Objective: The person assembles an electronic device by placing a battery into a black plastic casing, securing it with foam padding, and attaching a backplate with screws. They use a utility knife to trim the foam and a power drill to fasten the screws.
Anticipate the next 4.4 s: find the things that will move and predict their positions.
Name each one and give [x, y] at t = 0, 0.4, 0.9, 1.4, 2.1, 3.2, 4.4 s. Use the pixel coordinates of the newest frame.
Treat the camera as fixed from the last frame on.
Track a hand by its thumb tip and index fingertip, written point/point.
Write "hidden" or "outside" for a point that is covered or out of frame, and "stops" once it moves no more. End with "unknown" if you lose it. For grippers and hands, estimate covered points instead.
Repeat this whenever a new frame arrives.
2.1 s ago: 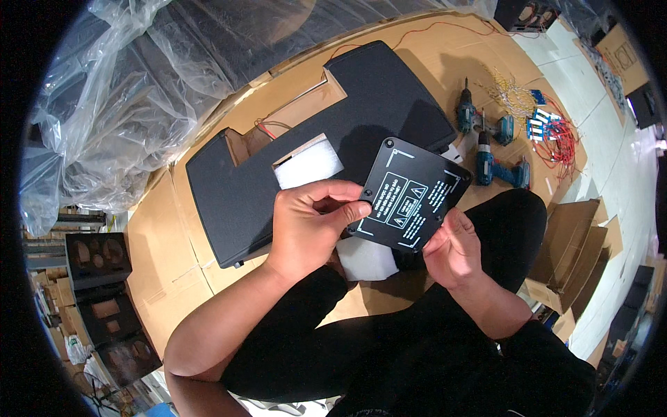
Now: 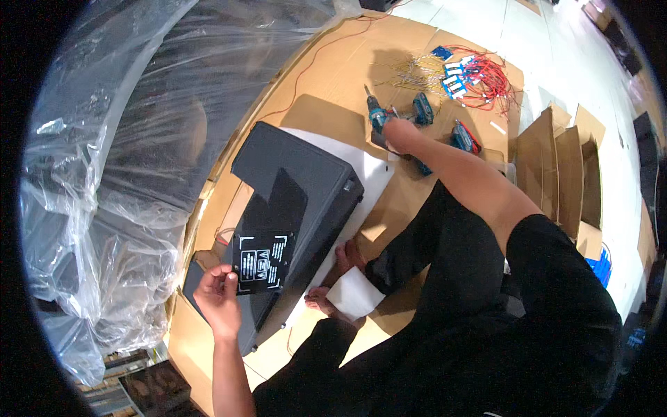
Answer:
black backplate with white warning label: [264, 264] [258, 262] hidden hidden [288, 295] [263, 259] [260, 260]
spare black backplate with white label: [384, 141] [378, 147] [379, 150] stops
left hand: [228, 274]/[225, 268] [229, 272]/[227, 265] [232, 261]/[231, 254] [237, 267]/[236, 263] [266, 287]/[269, 281] [283, 285]/[262, 263] [280, 284]/[260, 262]
right hand: [386, 138]/[390, 137] [379, 141]/[383, 142] [232, 282]/[199, 269] [234, 312]/[204, 303] [326, 293]/[298, 295] [292, 271]/[271, 255] [286, 272]/[264, 255]

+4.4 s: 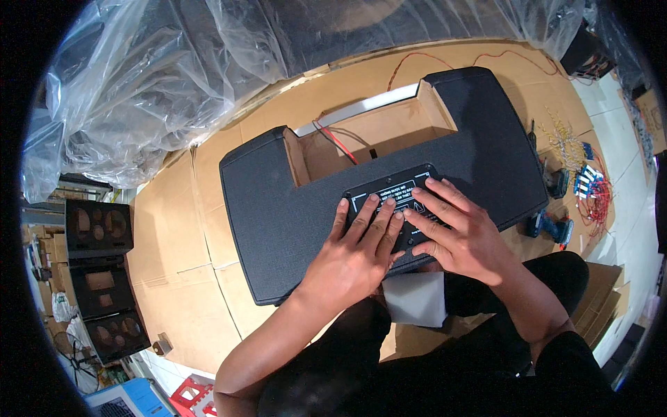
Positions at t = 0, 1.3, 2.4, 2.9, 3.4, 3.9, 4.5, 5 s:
black backplate with white warning label: [396, 214] [402, 213] [386, 207] [386, 202] [385, 201] [376, 200] [350, 205] [355, 209]
blue cordless drill: [538, 223] [538, 223] [538, 223] [538, 223] [538, 223] [538, 223] [538, 223] [521, 224]
left hand: [396, 259]/[397, 217] [374, 206]/[354, 162] [358, 201]/[345, 160] [362, 196]/[344, 154] [375, 194]/[351, 158] [361, 200]/[340, 158] [338, 205]/[342, 168] [342, 210]/[344, 172]
right hand: [419, 252]/[412, 215] [390, 285]/[377, 258] [408, 260]/[407, 222] [393, 243]/[386, 202] [395, 242]/[386, 200] [381, 248]/[372, 210] [551, 213]/[554, 188] [516, 222]/[522, 211]

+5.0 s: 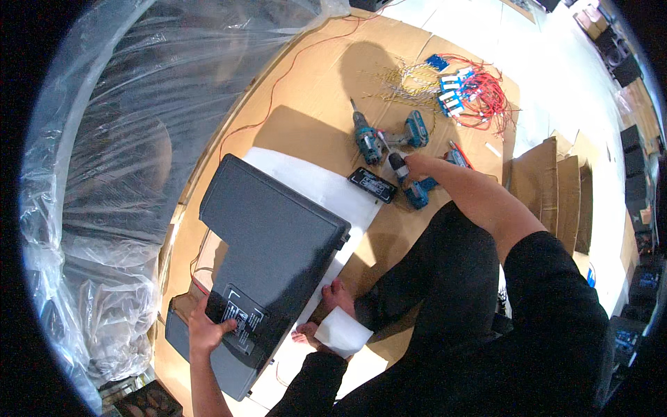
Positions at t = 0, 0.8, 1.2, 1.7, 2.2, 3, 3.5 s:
black backplate with white warning label: [242, 318] [241, 322] [238, 316] [223, 314] [230, 324] [249, 309] [252, 310]
handful of screws: hidden hidden hidden hidden hidden [431, 194] [281, 249]
left hand: [234, 326]/[218, 302] [236, 328]/[215, 301] [231, 323]/[208, 287] [214, 326]/[192, 286] [240, 313]/[217, 283] [241, 319]/[216, 293] [242, 316]/[216, 300]
right hand: [408, 192]/[409, 176] [392, 195]/[396, 186] [432, 176]/[435, 171] [480, 206]/[487, 201] [496, 200]/[499, 197] [430, 200]/[426, 190] [290, 235]/[288, 232]

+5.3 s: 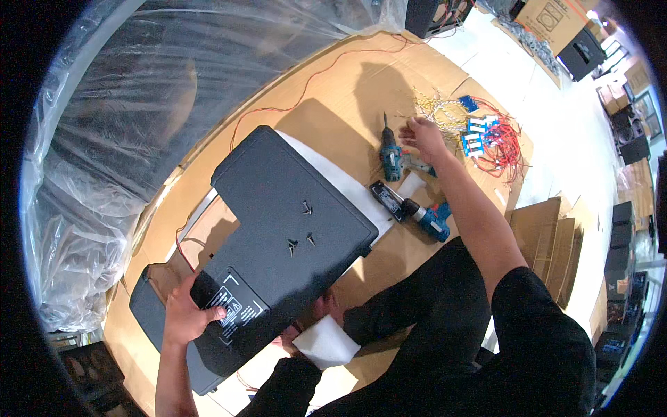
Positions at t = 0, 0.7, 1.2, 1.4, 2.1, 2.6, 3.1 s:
black backplate with white warning label: [233, 305] [236, 312] [238, 327] [236, 326] [230, 325] [236, 309] [240, 306]
teal cordless drill: [392, 158] [392, 158] [392, 158] [392, 158] [392, 158] [397, 159] [470, 171]
left hand: [222, 316]/[198, 276] [227, 323]/[205, 283] [232, 338]/[198, 290] [231, 337]/[197, 291] [226, 333]/[190, 289] [223, 319]/[204, 278] [232, 310]/[203, 264]
right hand: [407, 119]/[403, 124] [398, 113]/[399, 115] [394, 107]/[397, 107] [392, 107]/[392, 107] [398, 114]/[400, 109] [414, 171]/[404, 134] [498, 173]/[482, 145]

